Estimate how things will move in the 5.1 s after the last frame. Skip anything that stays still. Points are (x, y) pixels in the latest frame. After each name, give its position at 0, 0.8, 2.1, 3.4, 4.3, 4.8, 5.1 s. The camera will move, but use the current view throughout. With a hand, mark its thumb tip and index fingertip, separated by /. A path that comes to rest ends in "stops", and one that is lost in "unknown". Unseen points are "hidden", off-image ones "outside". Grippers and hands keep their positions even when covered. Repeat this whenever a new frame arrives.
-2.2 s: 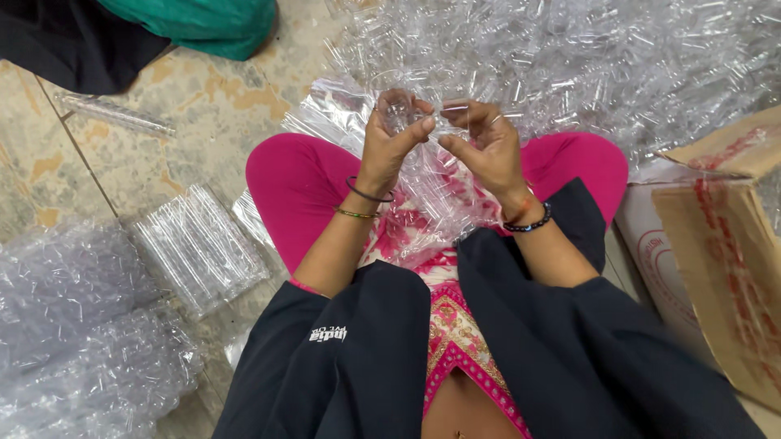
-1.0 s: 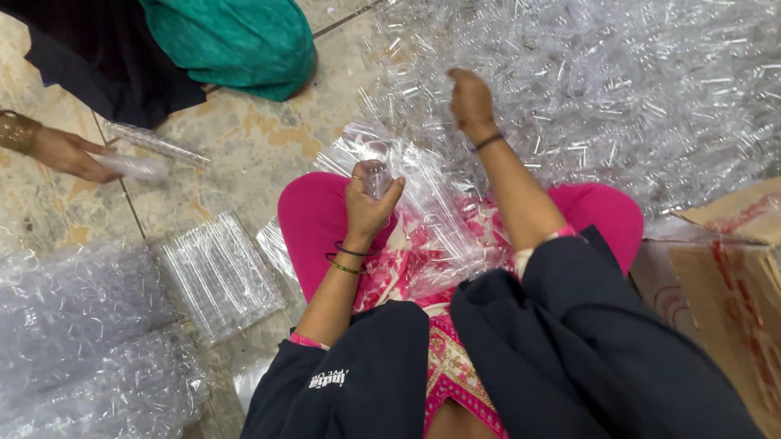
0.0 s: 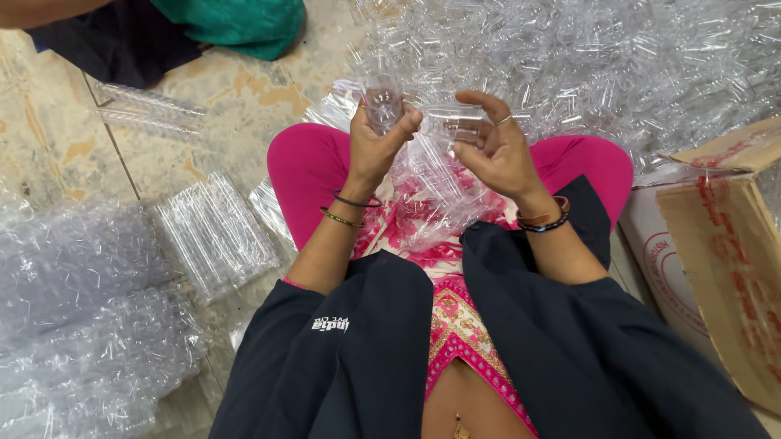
long stack of clear plastic caps: (383, 107) (396, 124) (410, 98) (380, 93) (444, 138) (423, 143) (430, 132)
small clear plastic cap: hidden (517, 89) (470, 128) hidden hidden hidden hidden
left hand: (416, 116)/(399, 96) (430, 138)/(410, 101) (445, 137)/(434, 111) (365, 93)/(394, 84) (420, 172)/(414, 134) (382, 181)/(370, 149) (384, 165)/(378, 147)
right hand: (465, 142)/(467, 97) (506, 101)/(512, 71) (459, 153)/(472, 106) (543, 76)/(538, 70) (489, 114)/(484, 100) (478, 120)/(479, 110) (486, 104)/(498, 81)

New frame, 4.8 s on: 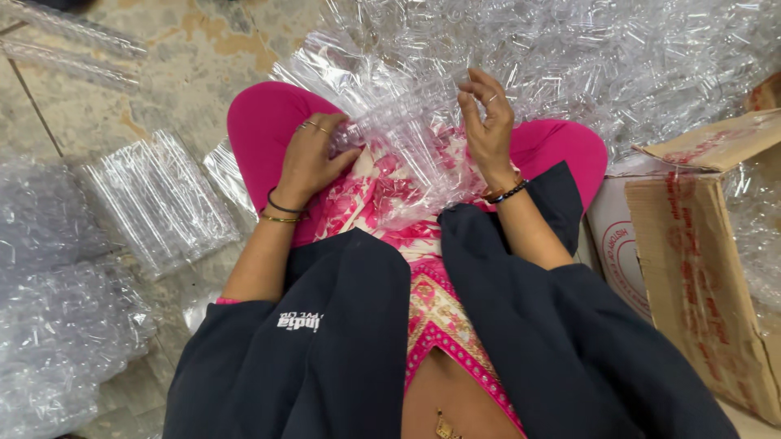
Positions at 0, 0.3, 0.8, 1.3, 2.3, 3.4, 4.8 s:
long stack of clear plastic caps: (403, 112) (411, 101) (434, 97) (447, 83) (520, 132) (472, 143) hidden
clear plastic bag: (421, 171) (421, 171) (421, 171) (421, 171) (411, 149) (472, 150) (459, 174)
left hand: (356, 151)/(344, 114) (359, 134)/(353, 113) (360, 115)/(362, 145) (362, 94)/(389, 109) (423, 198)/(427, 189) (551, 225)/(572, 217) (465, 147)/(469, 96)
right hand: (463, 93)/(464, 82) (473, 76)/(487, 52) (460, 85)/(514, 42) (426, 123)/(520, 52) (531, 186)/(557, 156) (502, 192)/(516, 176) (495, 128)/(501, 122)

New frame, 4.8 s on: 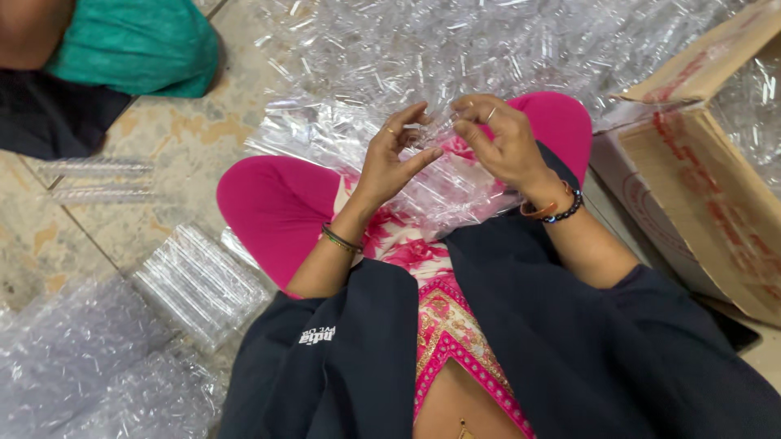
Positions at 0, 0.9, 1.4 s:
short stack of clear plastic caps: (437, 128) (406, 107) (404, 73)
left hand: (439, 153)/(425, 104) (371, 82)/(386, 88) (384, 53)/(399, 34)
right hand: (458, 127)/(463, 119) (417, 133)/(426, 94) (423, 62)/(398, 54)

